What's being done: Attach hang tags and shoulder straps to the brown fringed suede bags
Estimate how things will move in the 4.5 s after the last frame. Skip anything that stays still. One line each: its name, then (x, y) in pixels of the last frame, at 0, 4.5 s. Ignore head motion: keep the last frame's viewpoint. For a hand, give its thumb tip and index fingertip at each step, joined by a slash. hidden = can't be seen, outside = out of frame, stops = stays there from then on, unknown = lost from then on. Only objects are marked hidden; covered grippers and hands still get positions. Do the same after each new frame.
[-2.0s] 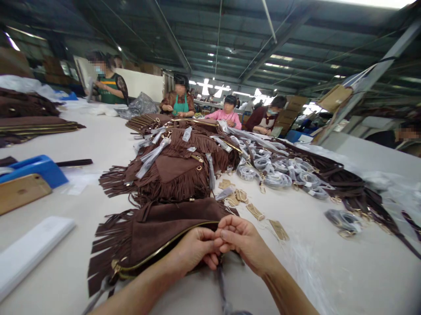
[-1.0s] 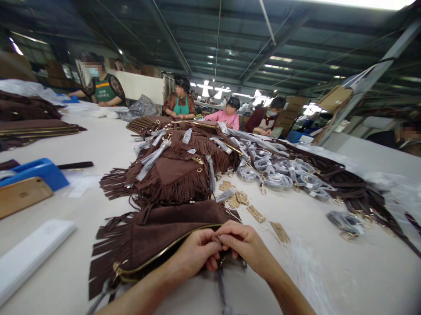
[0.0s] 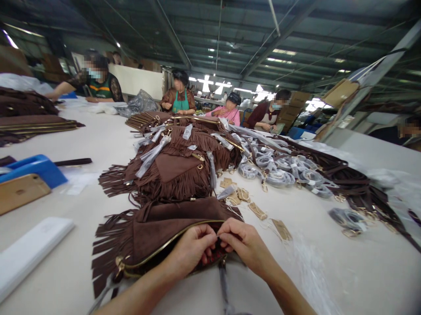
right hand: (221, 235)/(219, 243) (260, 238)/(257, 237)

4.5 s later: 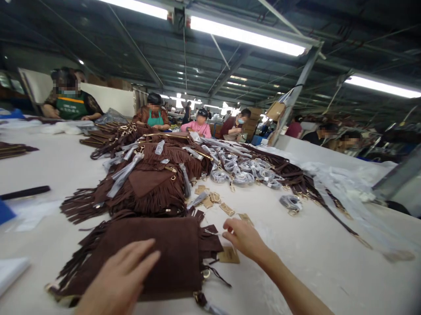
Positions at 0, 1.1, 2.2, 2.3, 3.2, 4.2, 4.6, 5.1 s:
kraft paper hang tag: (228, 255) (239, 291) hidden hidden hidden (230, 274) (225, 272) (224, 281)
right hand: (228, 232)/(226, 232) (220, 273)/(215, 274) (213, 238)/(213, 247) (213, 235)/(214, 243) (215, 234)/(211, 238) (210, 243)/(209, 245) (213, 241)/(213, 252) (213, 247)/(215, 258)

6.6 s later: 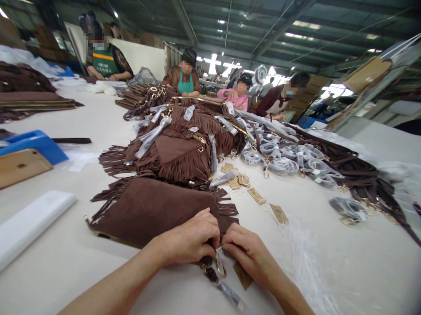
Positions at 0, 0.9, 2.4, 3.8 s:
kraft paper hang tag: (243, 276) (244, 279) hidden (221, 235)
left hand: (212, 257)/(215, 254) (211, 245)/(216, 249) (212, 239)/(214, 239) (215, 226)/(210, 194)
right hand: (222, 241)/(225, 255) (222, 244)/(218, 251) (218, 230)/(222, 241) (227, 235)/(223, 244)

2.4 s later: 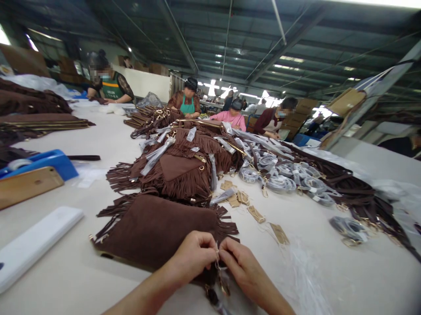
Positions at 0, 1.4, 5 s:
brown fringed suede bag: (161, 230) (100, 178) (100, 178)
left hand: (213, 258)/(215, 258) (216, 243)/(211, 211) unknown
right hand: (219, 249)/(223, 260) (228, 253)/(224, 265) (210, 162)/(212, 170)

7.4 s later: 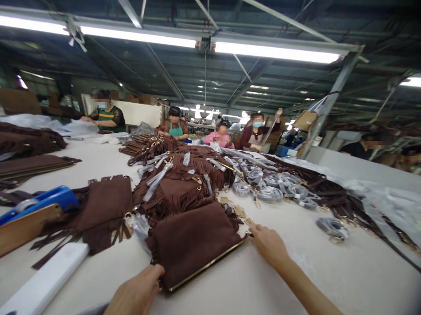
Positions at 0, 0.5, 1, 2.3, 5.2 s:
brown fringed suede bag: (194, 243) (192, 234) (191, 230) (186, 231) (190, 208)
left hand: (152, 285)/(163, 280) (190, 258)/(200, 255) (189, 248)/(203, 241) (196, 252)/(205, 249) (217, 201)/(222, 186)
right hand: (253, 236)/(250, 234) (238, 264)/(228, 259) (310, 249)/(308, 260) (336, 273)/(343, 286) (250, 151)/(247, 159)

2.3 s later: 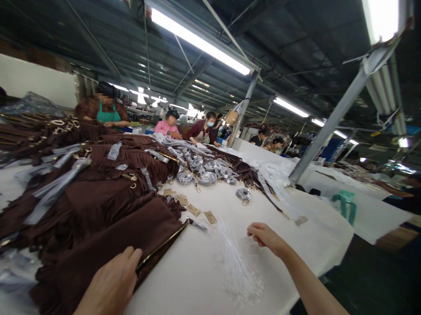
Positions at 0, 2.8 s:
brown fringed suede bag: (112, 248) (107, 221)
left hand: (125, 270)/(140, 258) (149, 203)/(154, 183)
right hand: (244, 230)/(247, 236) (183, 142)/(183, 151)

